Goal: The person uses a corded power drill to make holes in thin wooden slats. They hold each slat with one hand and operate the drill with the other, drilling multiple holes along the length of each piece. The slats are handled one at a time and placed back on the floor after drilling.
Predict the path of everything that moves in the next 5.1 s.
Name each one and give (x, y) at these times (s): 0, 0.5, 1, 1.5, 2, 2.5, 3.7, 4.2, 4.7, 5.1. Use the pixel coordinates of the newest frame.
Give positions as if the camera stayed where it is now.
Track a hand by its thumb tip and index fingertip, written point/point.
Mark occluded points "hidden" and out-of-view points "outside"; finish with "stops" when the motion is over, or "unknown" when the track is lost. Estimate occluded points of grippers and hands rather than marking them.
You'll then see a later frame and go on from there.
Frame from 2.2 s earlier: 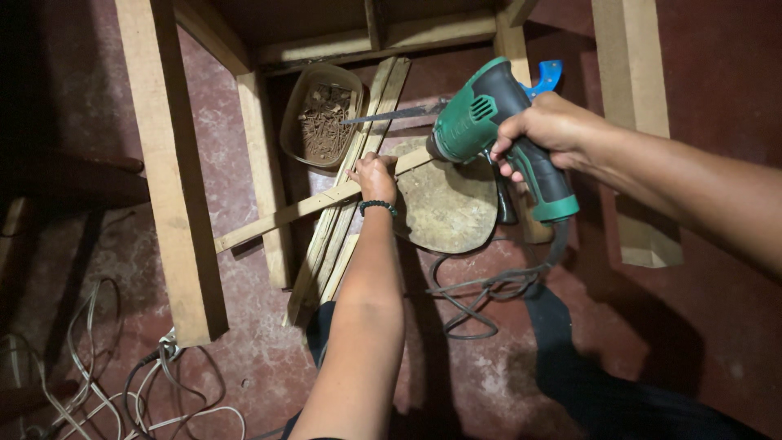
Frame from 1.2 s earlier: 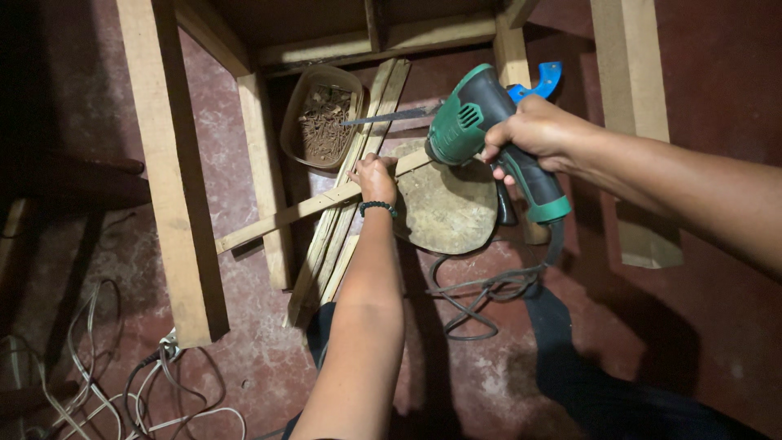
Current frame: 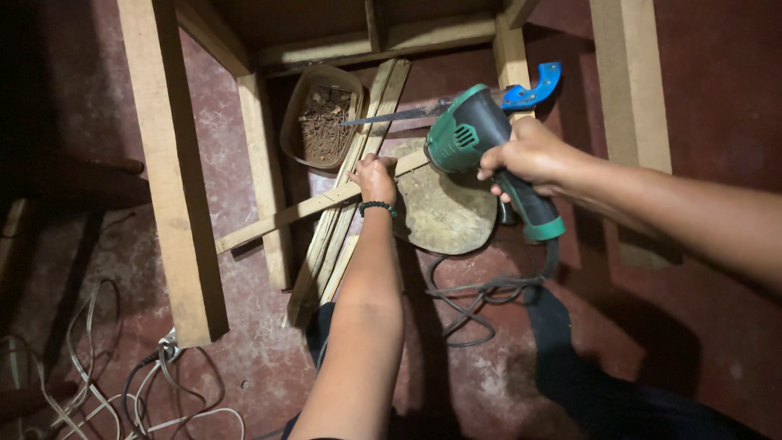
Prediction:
green corded power drill: (484, 147) (483, 147) (484, 147) (492, 148) (504, 148) (502, 155) (529, 126) (519, 101) (503, 143) (509, 147)
thin wooden slat: (332, 197) (332, 197) (333, 197) (333, 197) (333, 197) (334, 196) (378, 192) (418, 176) (409, 176) (408, 176)
left hand: (386, 176)/(395, 162) (386, 175)/(396, 161) (388, 177)/(396, 162) (386, 175)/(396, 162) (386, 175)/(395, 162) (386, 172)/(396, 162) (419, 164)/(415, 150) (455, 154)/(460, 147) (408, 182)/(408, 167) (409, 184)/(407, 165)
right hand: (483, 165)/(486, 165) (482, 165)/(485, 167) (482, 166)/(486, 166) (490, 170)/(493, 169) (501, 173)/(500, 167) (503, 176)/(505, 175) (536, 149)/(534, 148) (526, 123)/(525, 119) (515, 161)/(508, 164) (519, 169)/(513, 170)

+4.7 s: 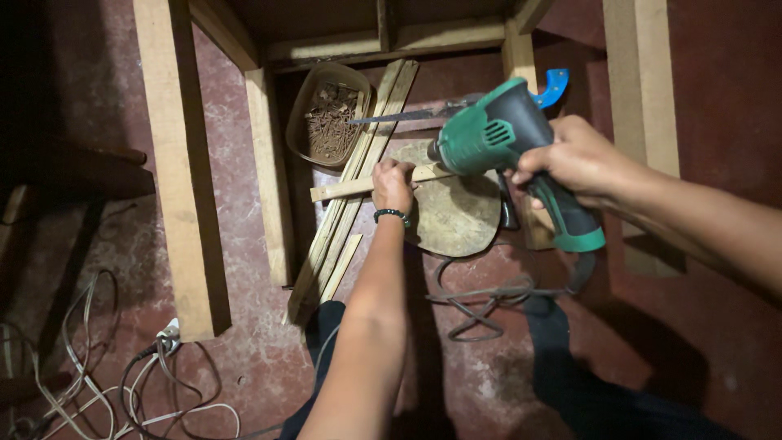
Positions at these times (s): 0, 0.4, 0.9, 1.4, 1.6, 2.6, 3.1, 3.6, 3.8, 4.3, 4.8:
green corded power drill: (512, 145) (518, 150) (521, 150) (523, 148) (522, 148) (511, 165) stops
right hand: (524, 164)/(516, 167) (527, 173)/(521, 173) (531, 175)/(524, 174) (532, 171)/(525, 170) (530, 172)/(525, 172) (518, 191)/(512, 194) stops

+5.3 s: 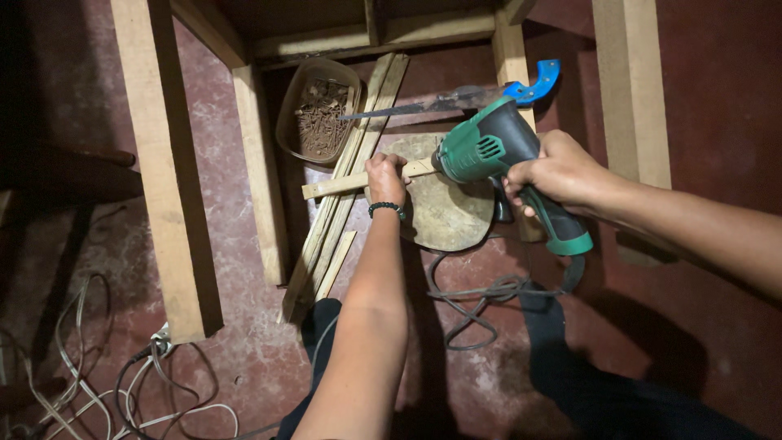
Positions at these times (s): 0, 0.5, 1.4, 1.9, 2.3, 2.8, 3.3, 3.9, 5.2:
green corded power drill: (505, 158) (504, 157) (513, 154) (515, 147) (512, 146) (511, 146) (517, 140) (518, 140) (497, 146)
right hand: (510, 181)/(508, 186) (511, 182)/(509, 187) (522, 180)/(519, 182) (526, 170)/(516, 166) (520, 169)/(511, 168) (521, 171)/(513, 171) (528, 164)/(516, 157) (527, 163)/(517, 159) (506, 168)/(505, 171)

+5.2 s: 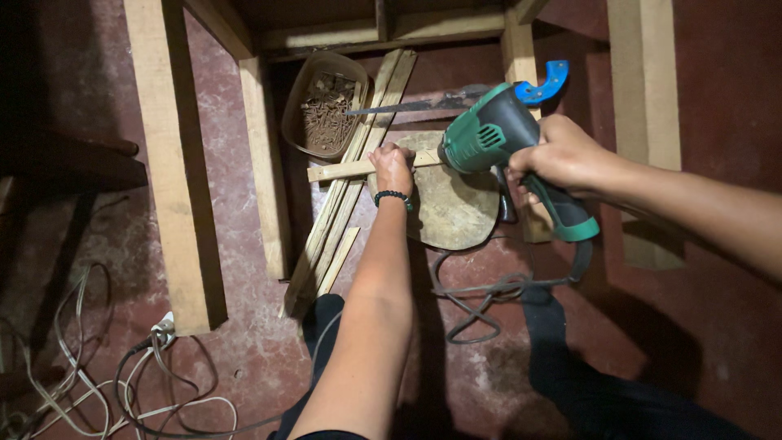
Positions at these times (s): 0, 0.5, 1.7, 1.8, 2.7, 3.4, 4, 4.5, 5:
green corded power drill: (506, 145) (506, 145) (506, 145) (506, 145) (507, 143) (543, 127) (542, 120) (530, 133) (526, 137)
thin wooden slat: (412, 160) (411, 160) (411, 160) (411, 160) (412, 160) (412, 160) (425, 156) (432, 162) (430, 161)
right hand: (515, 168)/(513, 171) (511, 166)/(507, 170) (511, 173)/(508, 174) (510, 173)/(508, 174) (512, 171)/(509, 170) (546, 150)/(530, 145) (546, 146)/(534, 139) (537, 164)/(528, 161) (535, 165)/(531, 160)

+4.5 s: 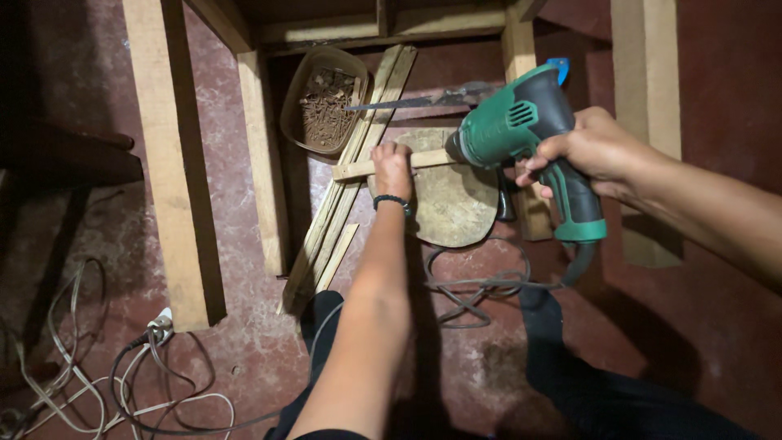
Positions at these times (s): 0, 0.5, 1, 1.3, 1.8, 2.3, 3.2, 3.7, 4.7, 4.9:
green corded power drill: (530, 131) (526, 135) (518, 142) (516, 137) (520, 131) (514, 134) (518, 136) (523, 124) (528, 120) (520, 123)
right hand: (537, 161)/(528, 159) (535, 163)/(531, 157) (529, 168)/(526, 158) (527, 160)/(529, 151) (529, 154)/(530, 153) (521, 162)/(522, 155) (528, 159)/(527, 160) (534, 145)/(533, 143) (540, 142)/(536, 138) (530, 145)/(530, 139)

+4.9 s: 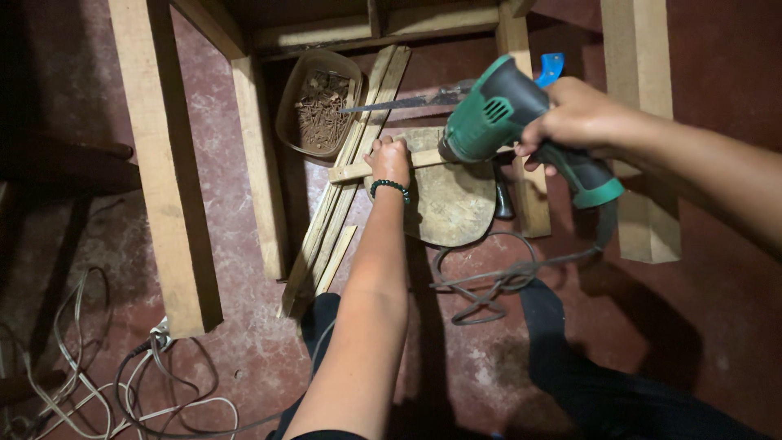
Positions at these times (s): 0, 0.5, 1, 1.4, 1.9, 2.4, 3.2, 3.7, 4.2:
green corded power drill: (513, 120) (494, 128) (500, 124) (500, 124) (507, 132) (502, 137) (540, 111) (535, 110) (537, 97)
thin wooden slat: (426, 158) (426, 158) (427, 157) (427, 158) (426, 160) (426, 155) (428, 156) (429, 155) (449, 156)
left hand: (398, 154)/(404, 151) (399, 153)/(404, 151) (399, 154)/(403, 151) (399, 154)/(404, 151) (399, 155)/(404, 152) (401, 154)/(404, 153) (401, 153)/(403, 152) (397, 154)/(399, 148) (412, 174)/(409, 152)
right hand: (524, 142)/(525, 136) (507, 152)/(512, 149) (509, 149)/(515, 146) (509, 144)/(513, 141) (514, 156)/(509, 146) (515, 162)/(514, 149) (552, 142)/(538, 131) (549, 143)/(539, 132) (547, 131)/(541, 122)

